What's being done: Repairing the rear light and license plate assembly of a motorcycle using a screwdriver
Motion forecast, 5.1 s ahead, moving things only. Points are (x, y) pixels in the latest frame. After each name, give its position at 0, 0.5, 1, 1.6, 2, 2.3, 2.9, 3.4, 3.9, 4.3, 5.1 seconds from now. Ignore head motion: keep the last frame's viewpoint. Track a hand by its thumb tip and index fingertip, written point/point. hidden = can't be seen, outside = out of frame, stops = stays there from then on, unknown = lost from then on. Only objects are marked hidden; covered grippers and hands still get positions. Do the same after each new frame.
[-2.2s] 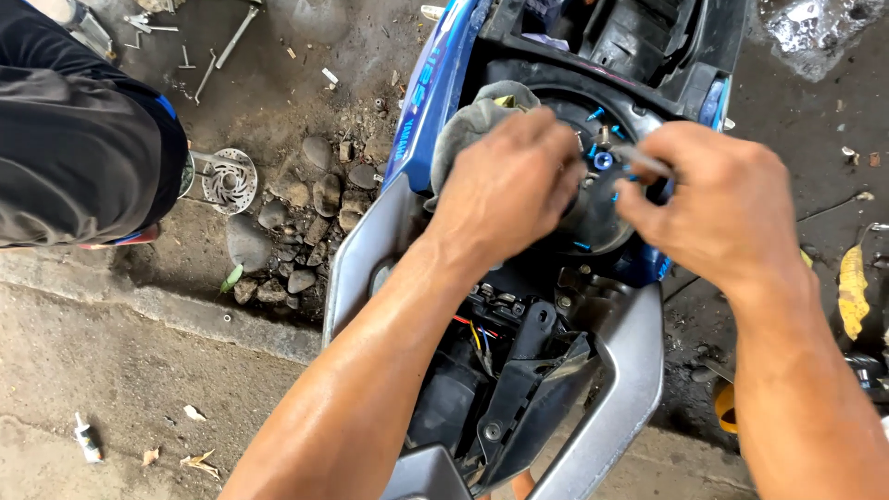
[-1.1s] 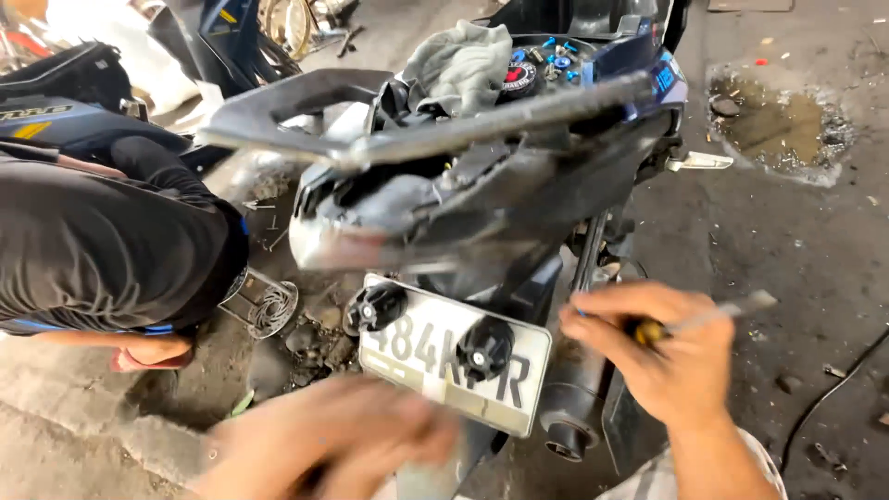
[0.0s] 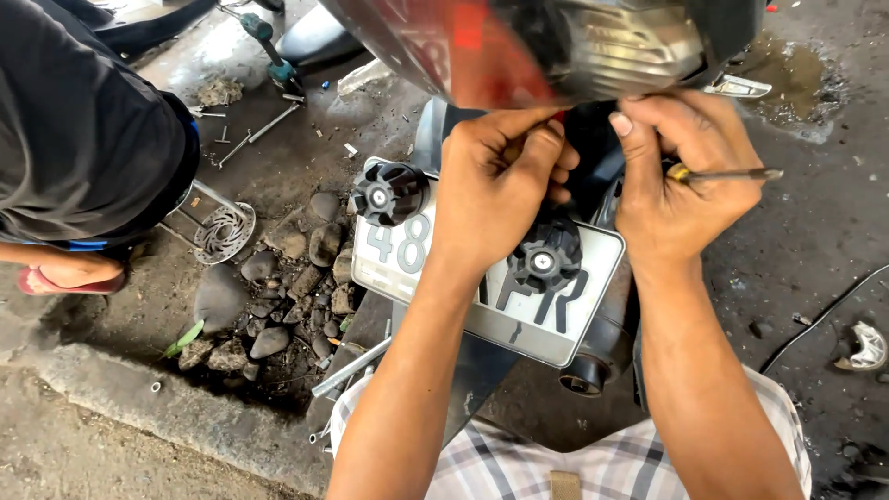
yellow and grey screwdriver: (683, 174) (686, 185) (684, 188) (664, 170) (695, 156) (681, 212) (633, 222) (635, 224) (636, 219) (622, 254) (600, 243)
small blue screw: hidden hidden hidden hidden hidden (619, 112) (610, 112) (609, 112) (609, 113) (598, 112) hidden
left hand: (549, 130)/(586, 117) (545, 165)/(585, 138) (529, 165)/(525, 190) (531, 150)/(567, 145) (555, 162)/(602, 125) (558, 164)/(604, 121) (559, 160)/(602, 121) (558, 160)/(602, 120) (557, 159)/(601, 121) (553, 158)/(600, 125) (618, 131)/(616, 135)
right hand: (627, 102)/(629, 103) (630, 129)/(631, 143) (626, 129)/(646, 137) (616, 107)/(644, 129) (615, 111)/(659, 165) (652, 237)/(676, 187) (631, 255)/(642, 201) (632, 251)/(643, 198) (630, 247)/(647, 200) (632, 258)/(610, 224) (608, 263)/(601, 227)

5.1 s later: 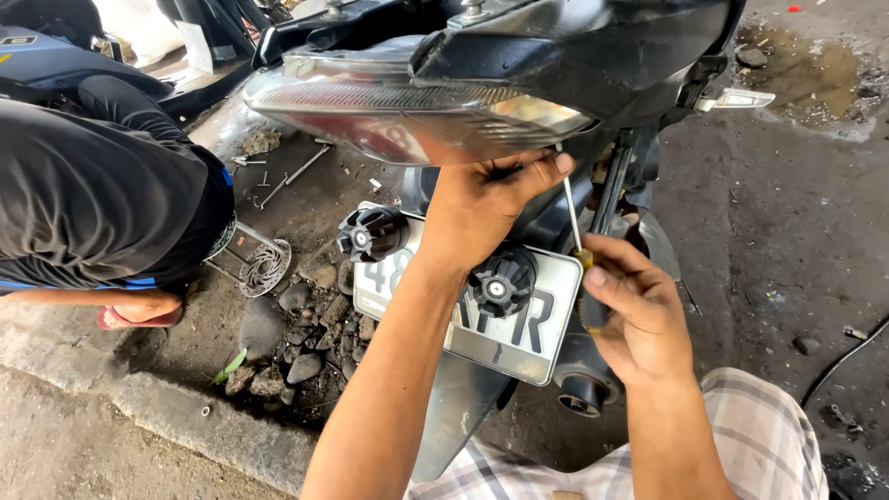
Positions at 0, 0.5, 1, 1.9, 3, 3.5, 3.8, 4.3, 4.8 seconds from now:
left hand: (568, 159)/(570, 162) (580, 165)/(569, 176) (581, 166)/(568, 170) (580, 149)/(573, 147) (571, 153)/(568, 145) (528, 166)/(564, 165) (630, 75)/outside outside (547, 14)/(594, 47)
right hand: (590, 275)/(585, 242) (592, 271)/(574, 265) (596, 267)/(569, 258) (601, 292)/(586, 263) (610, 259)/(593, 231) (600, 271)/(597, 246) (601, 284)/(597, 241) (596, 267)/(590, 235) (604, 256)/(585, 224)

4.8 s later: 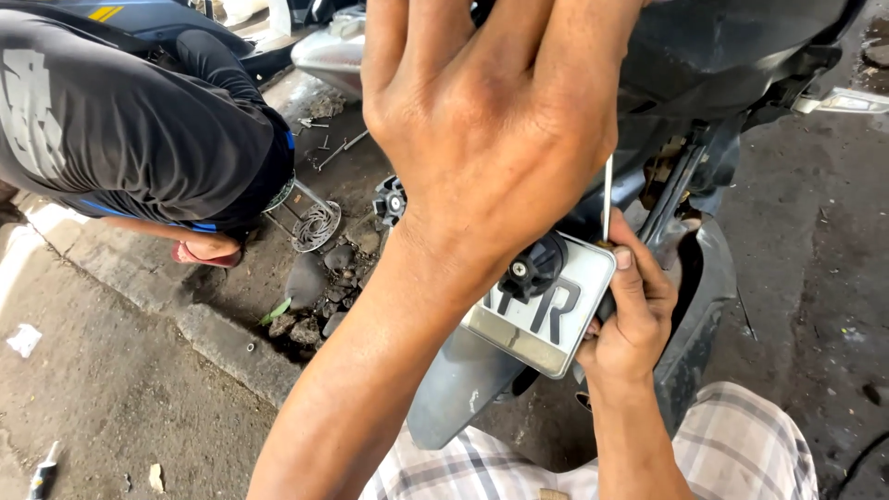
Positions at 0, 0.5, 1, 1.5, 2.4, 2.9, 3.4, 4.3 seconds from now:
yellow and grey screwdriver: (606, 243) (635, 261) (539, 428) (444, 462) (481, 394) (458, 377) (428, 375) (369, 370)
left hand: outside/(593, 18) (575, 93)/outside (504, 399)/(515, 380) (466, 408)/(464, 405) (449, 414)/(483, 384) (438, 397)/(473, 376) (401, 393)/(443, 367) (344, 384)/(380, 357)
right hand: (621, 252)/(609, 216) (652, 267)/(634, 215) (547, 427)/(538, 422) (464, 408)/(450, 391) (547, 351)/(523, 345) unknown

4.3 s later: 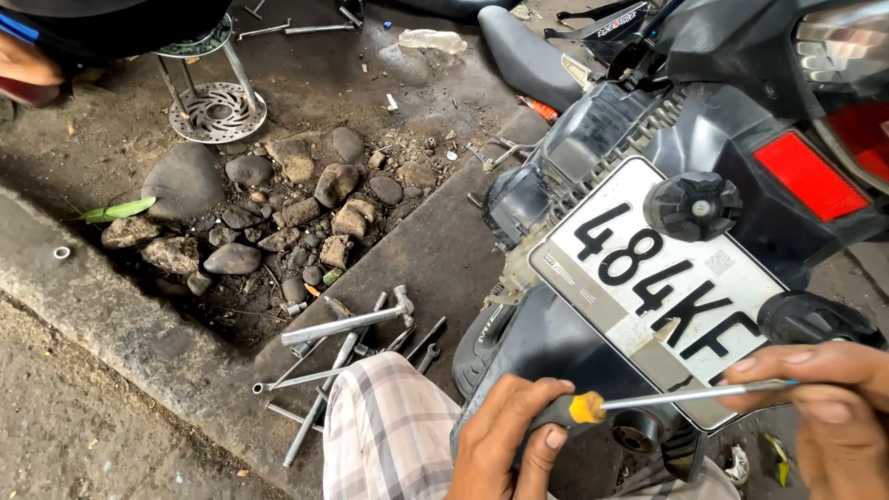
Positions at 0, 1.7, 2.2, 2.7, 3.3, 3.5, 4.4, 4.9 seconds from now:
yellow and grey screwdriver: (588, 408) (560, 144) (561, 147) (594, 150) (596, 154) (597, 156) (599, 149) (605, 150)
small blue screw: (792, 383) hidden hidden (745, 92) (746, 90) (747, 92) (747, 93) (754, 92)
left hand: (557, 425)/(570, 385) (520, 158)/(545, 136) (530, 160)/(549, 149) (565, 165)/(578, 151) (568, 168)/(580, 157) (568, 169)/(583, 161) (575, 170)/(575, 146) (584, 178)/(581, 148)

